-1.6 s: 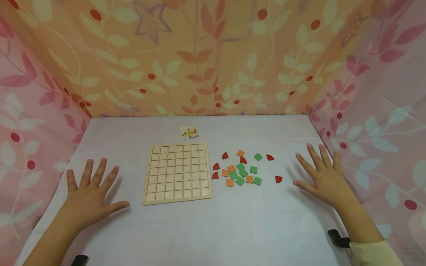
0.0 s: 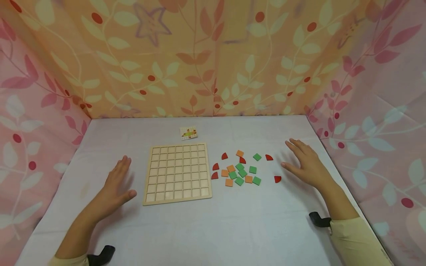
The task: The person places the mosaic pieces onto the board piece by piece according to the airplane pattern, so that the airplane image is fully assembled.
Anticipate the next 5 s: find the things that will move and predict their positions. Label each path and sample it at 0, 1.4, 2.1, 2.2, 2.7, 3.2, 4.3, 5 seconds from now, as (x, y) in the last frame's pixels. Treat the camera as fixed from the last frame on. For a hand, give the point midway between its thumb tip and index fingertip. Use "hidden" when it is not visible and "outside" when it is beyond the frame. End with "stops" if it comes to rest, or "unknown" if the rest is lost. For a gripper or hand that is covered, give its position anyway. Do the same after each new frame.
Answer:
red quarter-circle tile: (269, 157) (269, 157) (269, 157) (269, 157) (269, 157) (269, 157) (261, 152) (238, 152)
left hand: (132, 176) (145, 185) (147, 189) stops
right hand: (284, 154) (273, 150) (270, 156) (269, 156) (268, 158) (267, 159) (259, 154) (235, 153)

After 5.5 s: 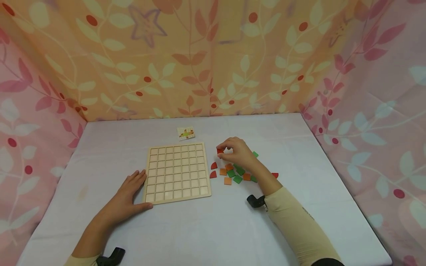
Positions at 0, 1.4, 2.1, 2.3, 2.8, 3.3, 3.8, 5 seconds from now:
red quarter-circle tile: (220, 151) (200, 157) stops
right hand: (216, 153) (195, 159) (195, 160) (195, 160) (195, 159) (208, 156) (221, 166) (224, 181)

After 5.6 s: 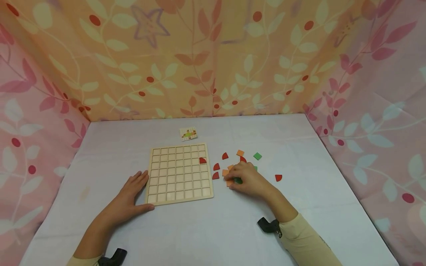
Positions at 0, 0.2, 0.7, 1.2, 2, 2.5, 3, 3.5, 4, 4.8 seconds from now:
orange square tile: (230, 183) (229, 183) (230, 183) (228, 181) (220, 172) (211, 167) (204, 167) stops
right hand: (226, 184) (226, 184) (226, 185) (225, 182) (216, 173) (207, 167) (202, 167) (200, 168) stops

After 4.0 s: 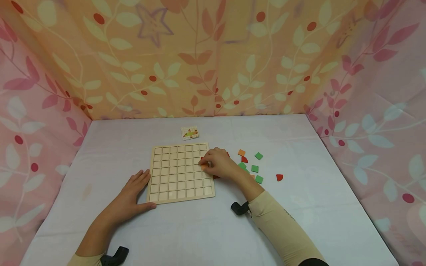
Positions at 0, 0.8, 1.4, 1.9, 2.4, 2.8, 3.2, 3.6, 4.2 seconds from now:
right hand: (200, 168) (199, 169) (206, 166) (230, 164) (261, 167) (274, 172) (278, 174) (279, 177) (279, 179)

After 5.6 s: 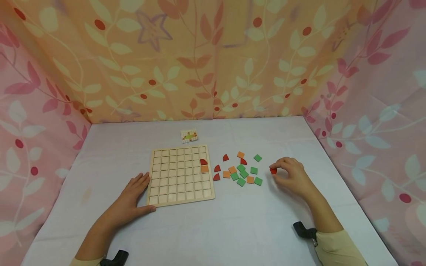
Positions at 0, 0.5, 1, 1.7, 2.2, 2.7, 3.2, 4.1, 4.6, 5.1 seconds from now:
red quarter-circle tile: (274, 171) (263, 165) (248, 163) (227, 163) (213, 168) (207, 172) (206, 175) stops
right hand: (272, 173) (261, 168) (247, 166) (224, 166) (211, 172) (203, 175) (204, 177) (201, 178) stops

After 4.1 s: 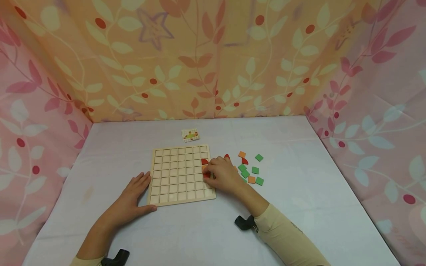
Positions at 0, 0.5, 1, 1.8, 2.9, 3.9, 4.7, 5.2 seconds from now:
orange square tile: (242, 154) (242, 154) (242, 154) hidden (242, 154) (241, 154) (223, 156) (208, 162)
right hand: (202, 178) (202, 177) (202, 177) (228, 156) (240, 154) (239, 153) (219, 156) (204, 162)

